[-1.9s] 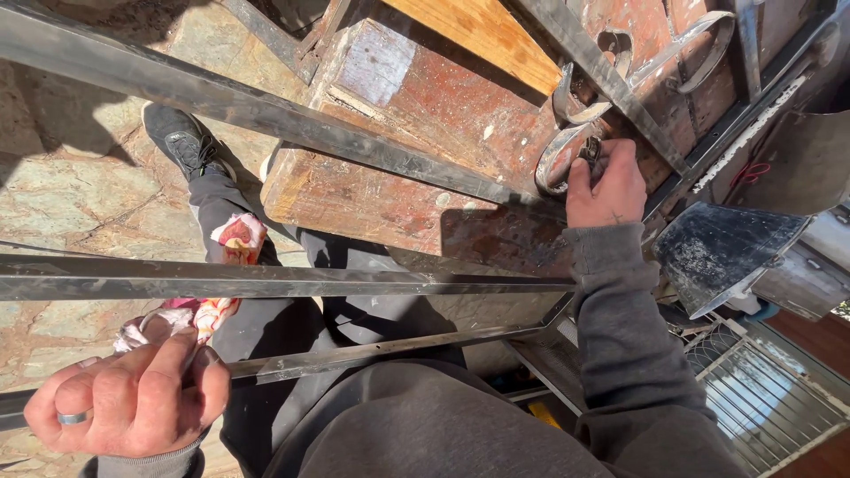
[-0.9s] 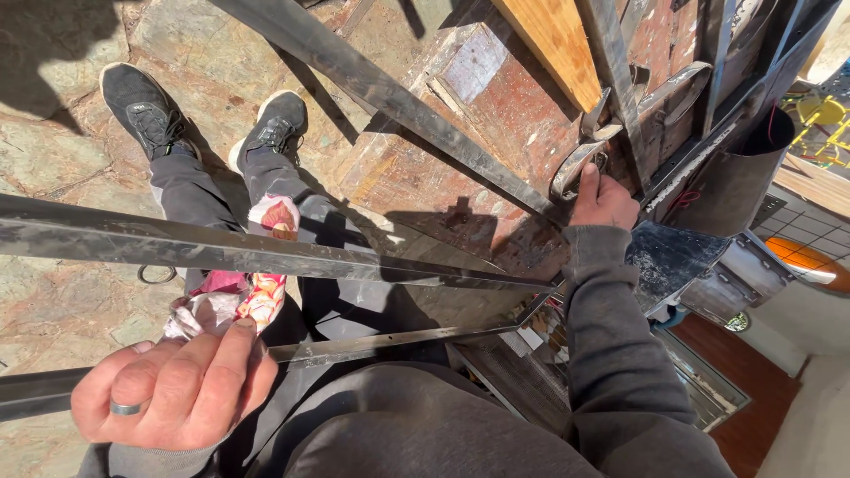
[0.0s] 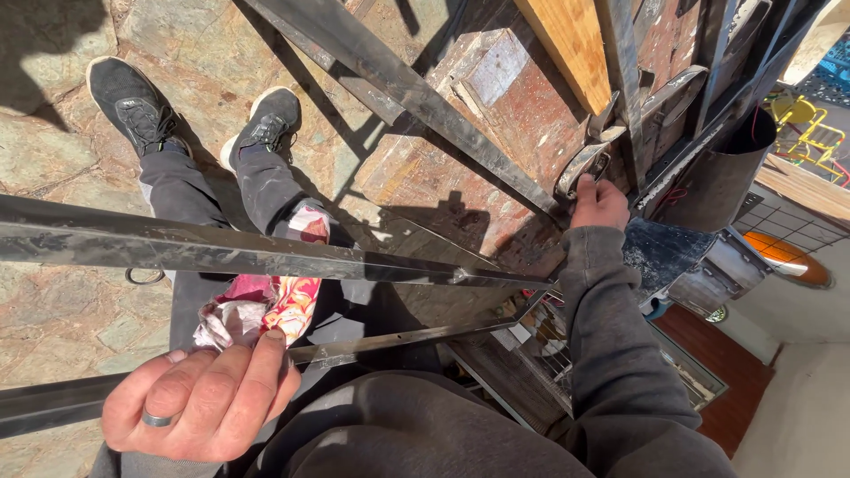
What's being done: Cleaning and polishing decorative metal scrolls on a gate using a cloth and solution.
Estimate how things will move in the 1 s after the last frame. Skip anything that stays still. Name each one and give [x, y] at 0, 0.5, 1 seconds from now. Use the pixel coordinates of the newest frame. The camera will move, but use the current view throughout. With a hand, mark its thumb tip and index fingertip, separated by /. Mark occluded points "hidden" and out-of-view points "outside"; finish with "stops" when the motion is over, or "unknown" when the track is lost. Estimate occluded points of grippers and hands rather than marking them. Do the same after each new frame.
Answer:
pink and white floral cloth: [272, 300] [271, 334] [276, 332]
left hand: [276, 352]/[271, 331] [263, 384]/[272, 368] [267, 396]/[274, 376]

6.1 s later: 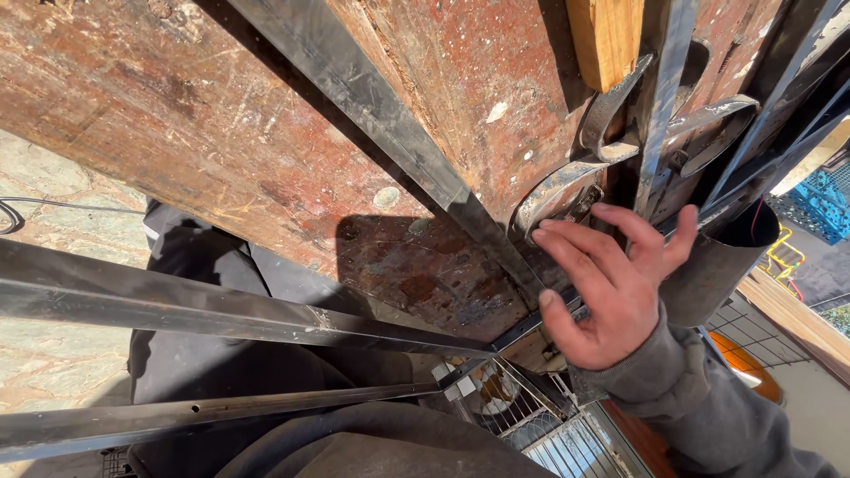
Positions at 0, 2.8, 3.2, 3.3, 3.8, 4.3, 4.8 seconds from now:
pink and white floral cloth: hidden hidden hidden hidden [403, 257] [591, 247] [493, 201]
right hand: [554, 278]/[546, 233] [564, 259]/[556, 227] [563, 269]/[546, 233] [554, 268]/[547, 237] [561, 298]/[564, 290] [566, 320]/[561, 311] [582, 324]/[578, 316]

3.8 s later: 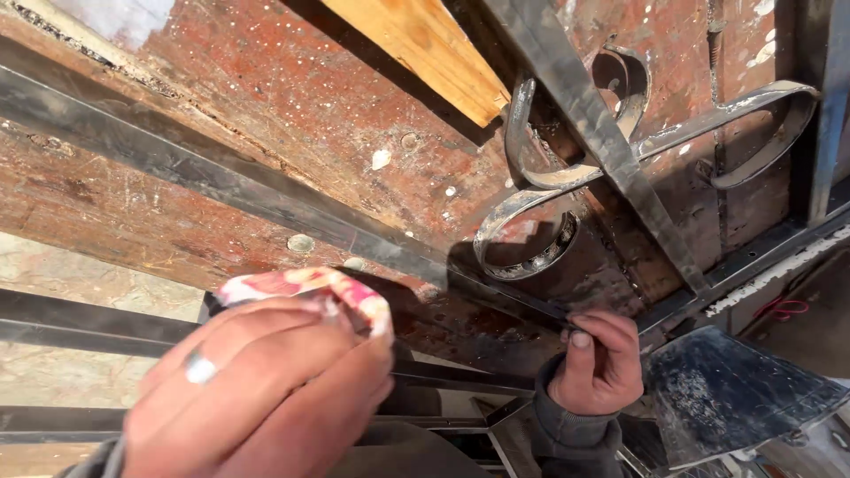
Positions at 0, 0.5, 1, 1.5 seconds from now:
pink and white floral cloth: [316, 288] [566, 272] [390, 232] [81, 162]
left hand: [350, 392]/[348, 365] [567, 316]/[604, 247] [532, 304]/[588, 253] [146, 259]/[165, 218]
right hand: [579, 328]/[584, 319] [597, 354]/[593, 343] [611, 360]/[606, 349] [567, 329]/[542, 269]

